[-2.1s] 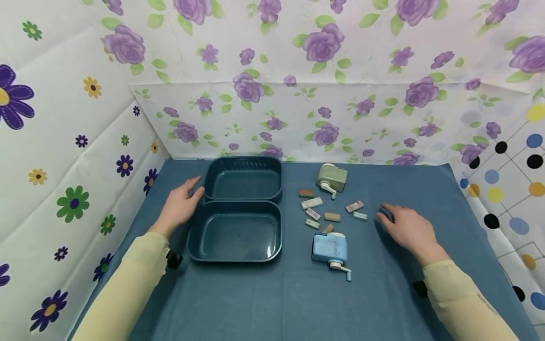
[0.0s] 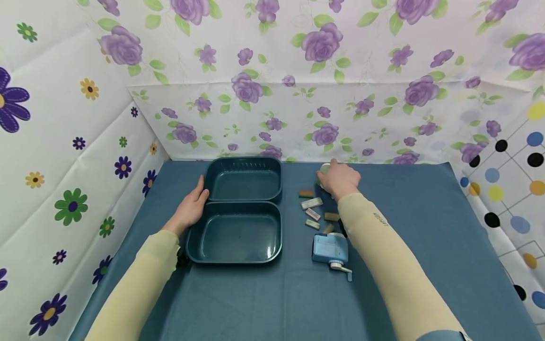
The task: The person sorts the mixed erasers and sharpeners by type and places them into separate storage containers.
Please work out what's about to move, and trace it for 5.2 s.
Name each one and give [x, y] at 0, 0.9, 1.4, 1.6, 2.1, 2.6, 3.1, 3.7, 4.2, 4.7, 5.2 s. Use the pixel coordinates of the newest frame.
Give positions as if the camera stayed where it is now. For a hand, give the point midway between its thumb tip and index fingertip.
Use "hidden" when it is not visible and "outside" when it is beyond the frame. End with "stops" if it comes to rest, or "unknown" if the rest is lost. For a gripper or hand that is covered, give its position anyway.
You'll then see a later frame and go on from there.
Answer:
right hand: [322, 166] [320, 174] [320, 177] [320, 177] [320, 178] stops

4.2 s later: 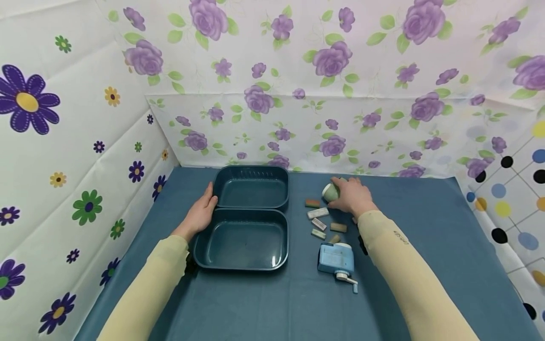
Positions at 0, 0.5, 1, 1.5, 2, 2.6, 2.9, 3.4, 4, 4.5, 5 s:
green hand-crank pencil sharpener: [332, 192] [333, 193] [334, 192] [329, 189] [319, 188] [301, 182] [295, 181] [283, 180] [259, 184] [243, 188] [238, 191]
right hand: [326, 191] [326, 192] [328, 191] [323, 187] [311, 185] [293, 179] [287, 179] [275, 178] [257, 180] [240, 185] [235, 186]

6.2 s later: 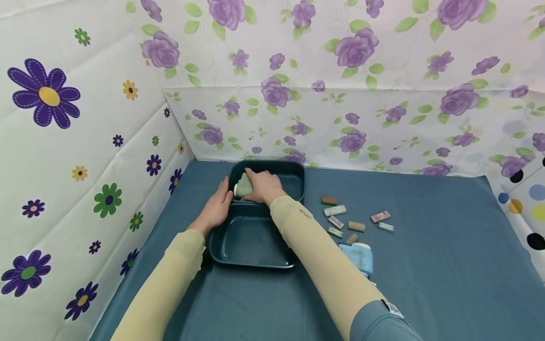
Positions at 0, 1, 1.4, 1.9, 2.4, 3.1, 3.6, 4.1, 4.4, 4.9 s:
right hand: [241, 182] [239, 180] [245, 179] [253, 176] [277, 175] [329, 198] [352, 219] [366, 231] [360, 239] [345, 249]

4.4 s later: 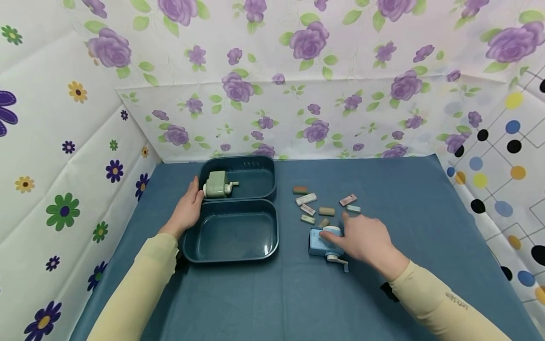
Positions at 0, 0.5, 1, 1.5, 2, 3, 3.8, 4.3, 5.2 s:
blue hand-crank pencil sharpener: [324, 242] [322, 242] [323, 236] [326, 235] [327, 235] [330, 233] [321, 219] [309, 210] [279, 190]
right hand: [328, 224] [315, 235] [317, 229] [325, 234] [325, 234] [328, 230] [318, 217] [306, 209] [278, 190]

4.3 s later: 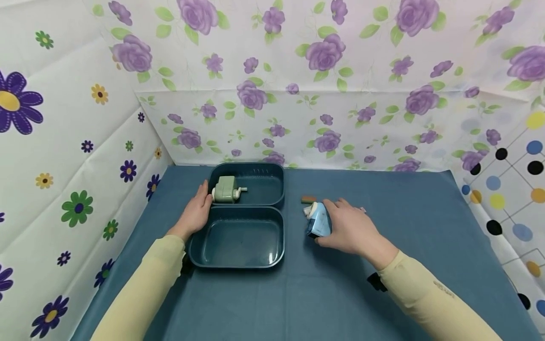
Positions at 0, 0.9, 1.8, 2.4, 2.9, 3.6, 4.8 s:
blue hand-crank pencil sharpener: [319, 221] [291, 199] [273, 191] [269, 188] [264, 183] [257, 181] [256, 189]
right hand: [315, 218] [287, 197] [270, 190] [265, 187] [261, 181] [253, 180] [251, 188]

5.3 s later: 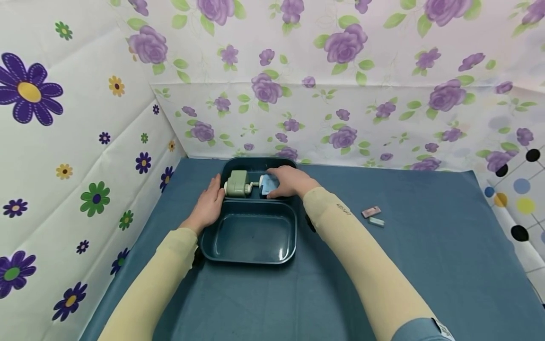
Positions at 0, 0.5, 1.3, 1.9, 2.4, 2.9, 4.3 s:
right hand: [264, 183] [264, 181] [284, 180] [306, 185] [332, 194] [355, 201] [372, 219]

